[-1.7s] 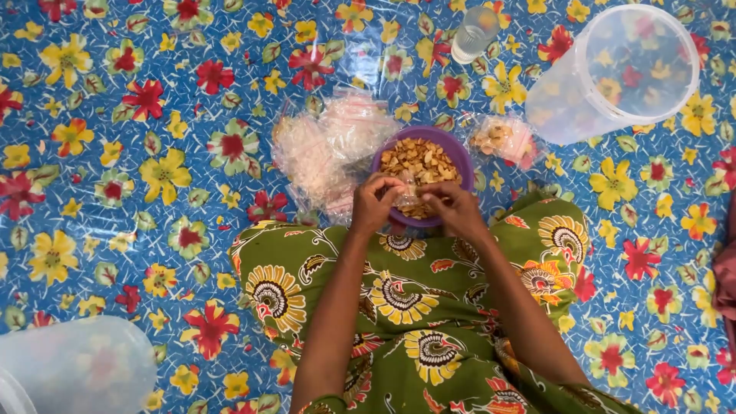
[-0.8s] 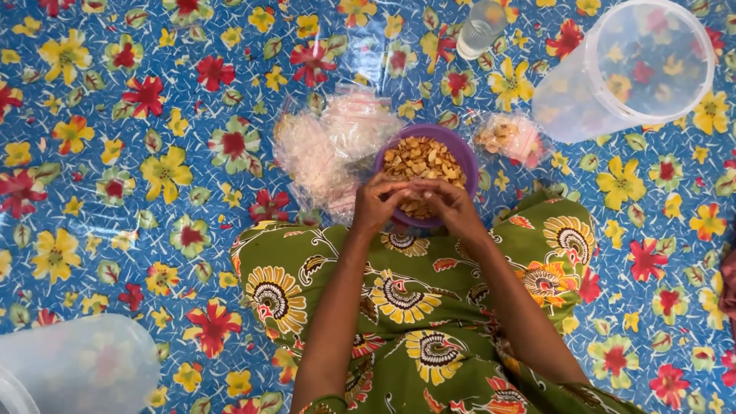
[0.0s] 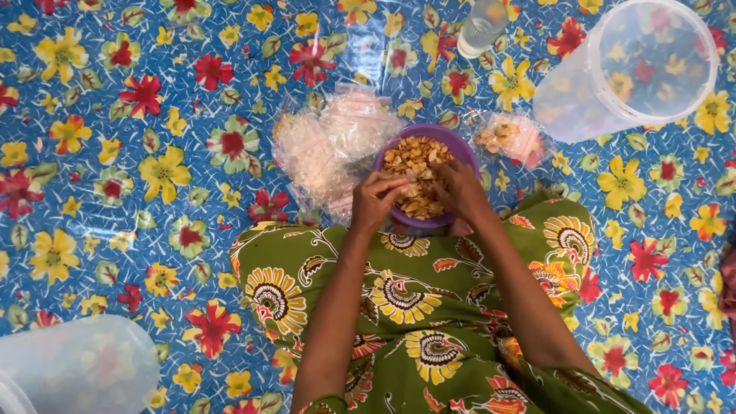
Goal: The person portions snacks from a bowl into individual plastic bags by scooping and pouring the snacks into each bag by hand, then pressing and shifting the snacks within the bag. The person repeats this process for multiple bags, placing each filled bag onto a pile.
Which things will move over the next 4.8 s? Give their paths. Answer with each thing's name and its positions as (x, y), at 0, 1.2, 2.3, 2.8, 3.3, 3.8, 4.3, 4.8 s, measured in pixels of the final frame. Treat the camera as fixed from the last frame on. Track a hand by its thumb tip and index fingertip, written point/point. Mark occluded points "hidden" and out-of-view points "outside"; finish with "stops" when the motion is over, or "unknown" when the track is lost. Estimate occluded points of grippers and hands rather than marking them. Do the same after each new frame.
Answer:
left hand: (405, 190)/(403, 179) (403, 189)/(402, 178) (404, 197)/(401, 185) (406, 194)/(402, 185) (407, 196)/(402, 182) (410, 200)/(408, 185) (411, 200)/(407, 182) (419, 211)/(411, 178)
right hand: (434, 187)/(433, 167) (428, 192)/(432, 179) (436, 189)/(443, 176) (438, 187)/(443, 175) (434, 186)/(436, 174) (429, 192)/(429, 182) (422, 197)/(423, 185) (421, 194)/(421, 180)

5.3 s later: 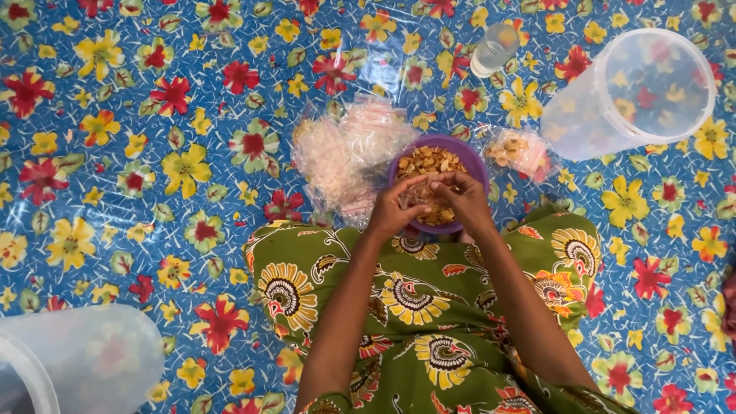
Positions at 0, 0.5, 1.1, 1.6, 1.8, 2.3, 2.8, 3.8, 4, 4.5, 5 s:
small clear plastic bag: (427, 193) (426, 190) (427, 184) (427, 188) (426, 186) (425, 189) (426, 190) (423, 201) (423, 201) (422, 202) (418, 208)
left hand: (430, 213)/(425, 179) (425, 196)/(429, 176) (428, 192)/(419, 164) (424, 197)/(420, 167) (421, 195)/(413, 162) (421, 200)/(411, 163) (417, 192)/(411, 165) (425, 199)/(421, 174) (423, 197)/(422, 174) (420, 189)/(423, 183) (419, 194)/(420, 193)
right hand: (433, 185)/(437, 178) (432, 186)/(439, 179) (438, 187)/(444, 170) (440, 196)/(435, 176) (444, 194)/(440, 170) (432, 201)/(431, 184) (437, 194)/(438, 186) (433, 193)/(433, 188) (432, 194)/(433, 189) (430, 196)/(433, 184) (427, 204)/(427, 199)

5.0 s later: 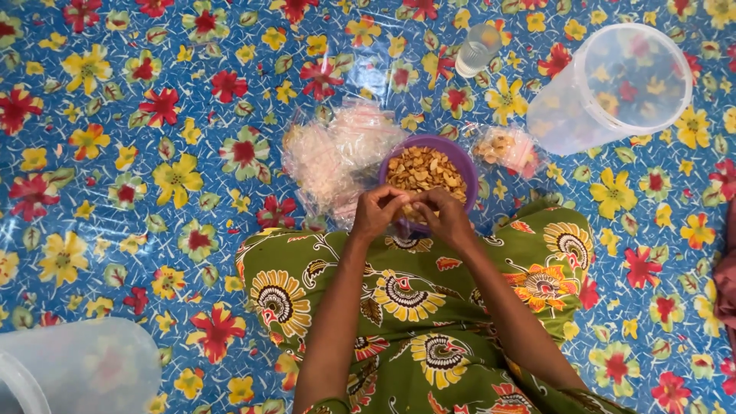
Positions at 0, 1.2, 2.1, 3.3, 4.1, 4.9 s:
small clear plastic bag: (408, 212) (423, 181) (502, 146) stops
small clear plastic bag: hidden hidden hidden hidden (406, 200) (421, 202)
left hand: (407, 199)/(408, 197) (399, 185)/(395, 171) (358, 172)/(358, 167) (340, 177)/(337, 174) (390, 188)/(389, 186) (391, 193)/(382, 178)
right hand: (416, 208)/(416, 203) (444, 185)/(439, 186) (494, 181)/(497, 172) (491, 187)/(491, 178) (438, 197)/(431, 188) (434, 205)/(433, 204)

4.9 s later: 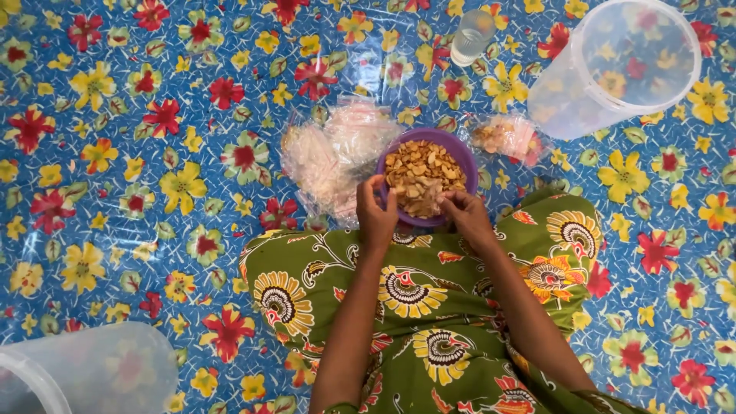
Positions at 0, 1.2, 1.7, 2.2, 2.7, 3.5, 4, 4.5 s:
small clear plastic bag: (423, 198) (421, 206) (425, 201) (430, 198) (421, 192) (404, 187) (408, 189) (416, 190)
left hand: (392, 190)/(382, 176) (419, 202)/(415, 199) (415, 201)/(415, 196) (428, 209)/(422, 188) (413, 196)/(408, 184) (401, 189)/(393, 180) (402, 192)/(393, 181) (412, 195)/(405, 184)
right hand: (436, 201)/(436, 200) (436, 202)/(435, 198) (441, 202)/(430, 200) (442, 207)/(435, 204) (450, 194)/(444, 184) (422, 193)/(425, 177) (428, 186)/(425, 176) (434, 189)/(433, 181)

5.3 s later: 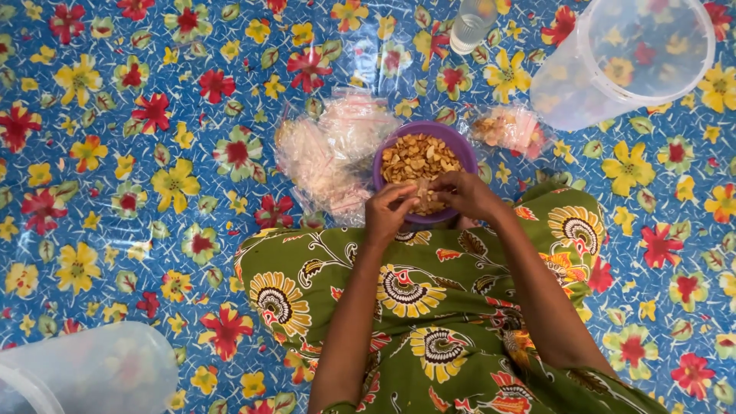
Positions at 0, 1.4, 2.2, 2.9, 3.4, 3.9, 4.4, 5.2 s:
left hand: (418, 201)/(414, 188) (421, 206)/(408, 178) (418, 202)/(398, 164) (419, 207)/(403, 169) (409, 196)/(402, 171) (414, 196)/(401, 171) (415, 193)/(407, 174) (415, 191)/(414, 188)
right hand: (437, 200)/(434, 190) (425, 190)/(428, 170) (426, 197)/(430, 169) (423, 198)/(432, 174) (440, 187)/(444, 169) (436, 192)/(438, 167) (435, 194)/(434, 179) (425, 200)/(424, 194)

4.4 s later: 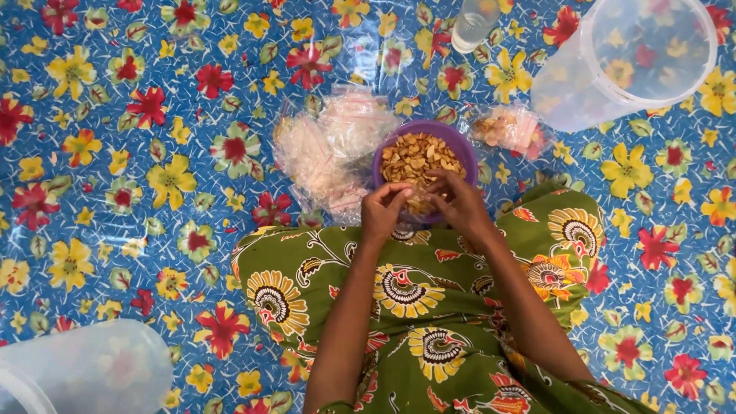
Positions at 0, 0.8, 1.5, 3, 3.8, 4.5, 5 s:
small clear plastic bag: (419, 201) (417, 205) (414, 211) (508, 134) stops
left hand: (414, 197)/(406, 178) (414, 196)/(413, 193) (410, 200)/(409, 205) (333, 166)/(332, 159) (334, 186)/(325, 173) (324, 197)/(325, 191) (334, 193)/(332, 195)
right hand: (434, 199)/(433, 184) (423, 204)/(422, 199) (427, 210)/(433, 212) (493, 171)/(499, 161) (484, 177)/(485, 168) stops

